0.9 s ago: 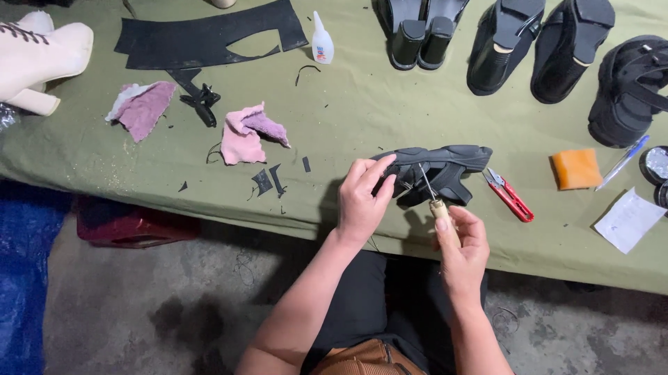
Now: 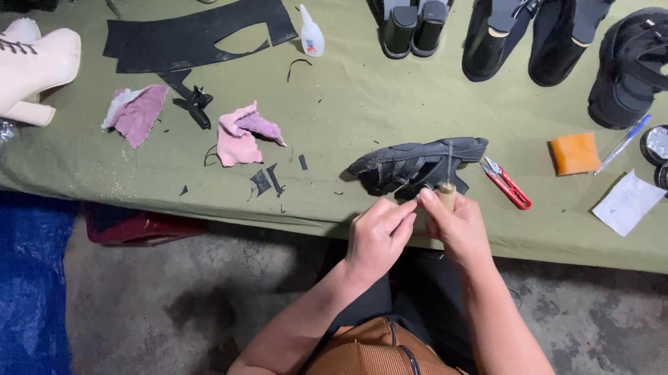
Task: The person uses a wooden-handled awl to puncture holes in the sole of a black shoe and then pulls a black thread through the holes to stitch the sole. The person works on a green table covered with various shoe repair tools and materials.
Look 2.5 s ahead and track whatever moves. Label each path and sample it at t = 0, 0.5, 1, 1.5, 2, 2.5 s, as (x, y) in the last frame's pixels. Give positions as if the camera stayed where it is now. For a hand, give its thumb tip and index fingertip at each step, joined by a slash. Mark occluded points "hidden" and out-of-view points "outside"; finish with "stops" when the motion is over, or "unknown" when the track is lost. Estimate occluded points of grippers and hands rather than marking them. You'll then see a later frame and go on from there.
wooden-handled awl: (447, 191) (436, 164) (448, 148) (458, 146) (468, 145) (472, 146)
black thread: (409, 190) (415, 195) (421, 201) (421, 208) stops
left hand: (409, 211)/(416, 205) (403, 208)/(407, 200) (403, 170)/(397, 141) stops
right hand: (422, 193)/(420, 207) (409, 174)/(414, 175) (418, 159)/(422, 159) (424, 154)/(428, 158) (434, 154)/(437, 156) (437, 153)/(441, 155)

